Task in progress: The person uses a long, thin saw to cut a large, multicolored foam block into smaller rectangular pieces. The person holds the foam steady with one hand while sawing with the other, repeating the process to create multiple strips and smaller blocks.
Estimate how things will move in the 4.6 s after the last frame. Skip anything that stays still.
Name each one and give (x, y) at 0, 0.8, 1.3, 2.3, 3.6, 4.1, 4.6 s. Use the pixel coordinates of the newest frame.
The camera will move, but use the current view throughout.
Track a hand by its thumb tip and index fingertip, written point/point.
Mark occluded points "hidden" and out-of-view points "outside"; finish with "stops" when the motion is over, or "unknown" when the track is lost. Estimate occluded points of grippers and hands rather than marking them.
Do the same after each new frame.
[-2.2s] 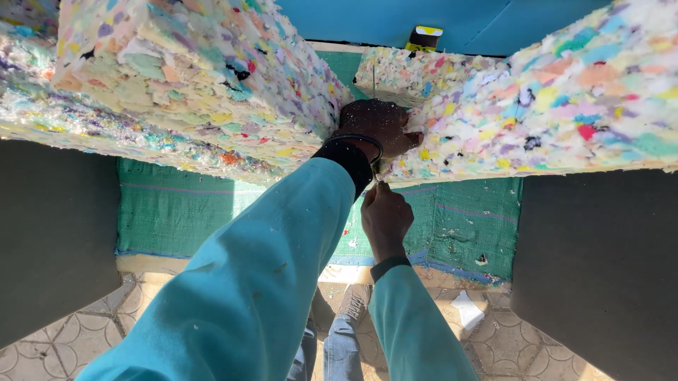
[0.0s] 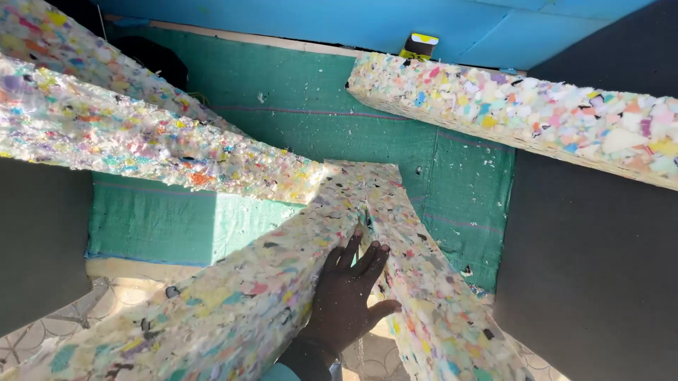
long thin saw blade: hidden hidden hidden (376, 225) (402, 146) (364, 230) (432, 236)
multicolored foam block: (366, 249) (352, 273) (346, 284) (376, 239) (374, 246) (368, 242) (359, 255)
long multicolored foam strip: (159, 138) (159, 138) (159, 138) (248, 225) (256, 222) stops
left hand: (403, 304)/(387, 248) outside/(341, 369) (333, 250)/(324, 246) (387, 171)/(355, 179) (380, 167)/(350, 168) (378, 168)/(345, 165) (376, 183)/(356, 192)

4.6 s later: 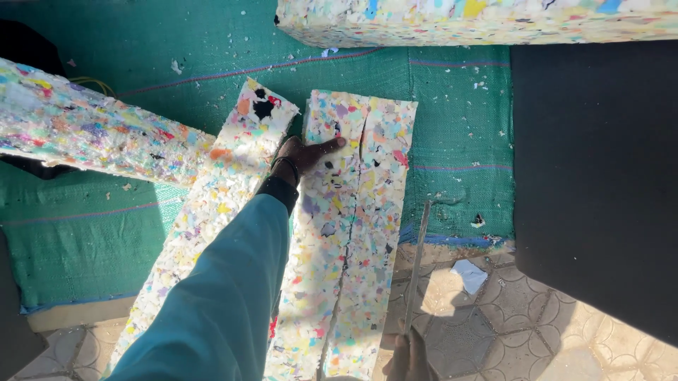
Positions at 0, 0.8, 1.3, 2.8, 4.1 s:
long thin saw blade: (426, 189) hidden hidden hidden (428, 364)
multicolored foam block: (344, 233) hidden hidden outside outside

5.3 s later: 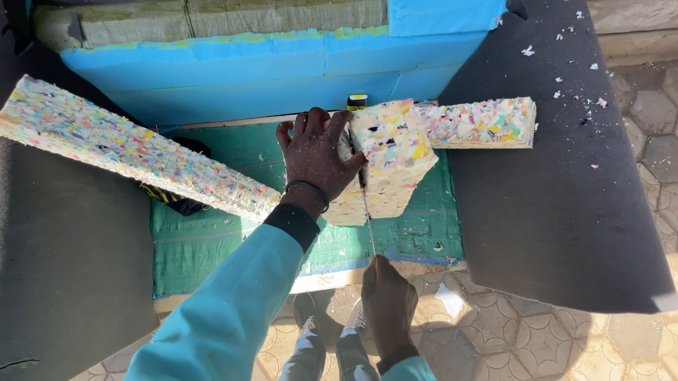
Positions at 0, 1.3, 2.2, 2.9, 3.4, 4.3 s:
long thin saw blade: (368, 212) (361, 237) (363, 194) (356, 195) (367, 224) (378, 218)
multicolored foam block: (376, 159) (369, 168) (374, 155) (365, 152) (381, 153) (403, 152)
left hand: (362, 158)/(349, 124) (339, 166)/(341, 152) (352, 153)/(350, 147) (349, 166)/(340, 137) (357, 147)/(354, 118) (379, 154)/(378, 148)
right hand: (372, 259)/(372, 259) (370, 288)/(368, 290) (368, 219)/(368, 225) (359, 220)/(363, 226) (371, 252)/(372, 258) (381, 274)/(382, 264)

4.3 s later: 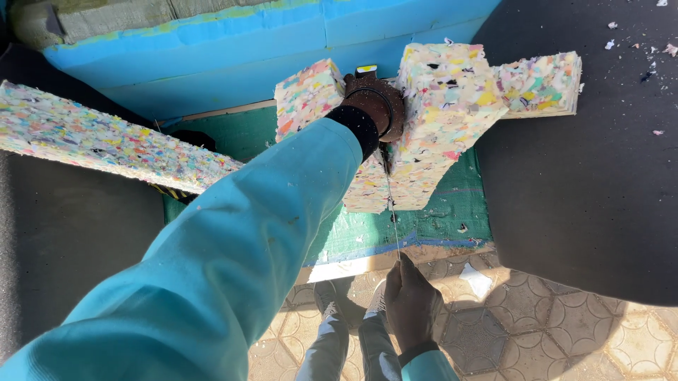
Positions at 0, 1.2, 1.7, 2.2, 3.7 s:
long thin saw blade: (392, 206) (388, 205) (385, 249) (355, 208) (394, 149)
multicolored foam block: (418, 127) (504, 121) (504, 121) (504, 121) (320, 261)
short multicolored foam strip: hidden (312, 150) (381, 147) stops
left hand: (390, 132)/(390, 125) (397, 122)/(341, 133) (378, 251)/(379, 256) (353, 201)/(361, 197) (272, 267)/(270, 269)
right hand: (398, 267)/(399, 255) (403, 266)/(401, 274) (390, 312)/(384, 332) (457, 250)/(494, 232) (499, 130)/(528, 45)

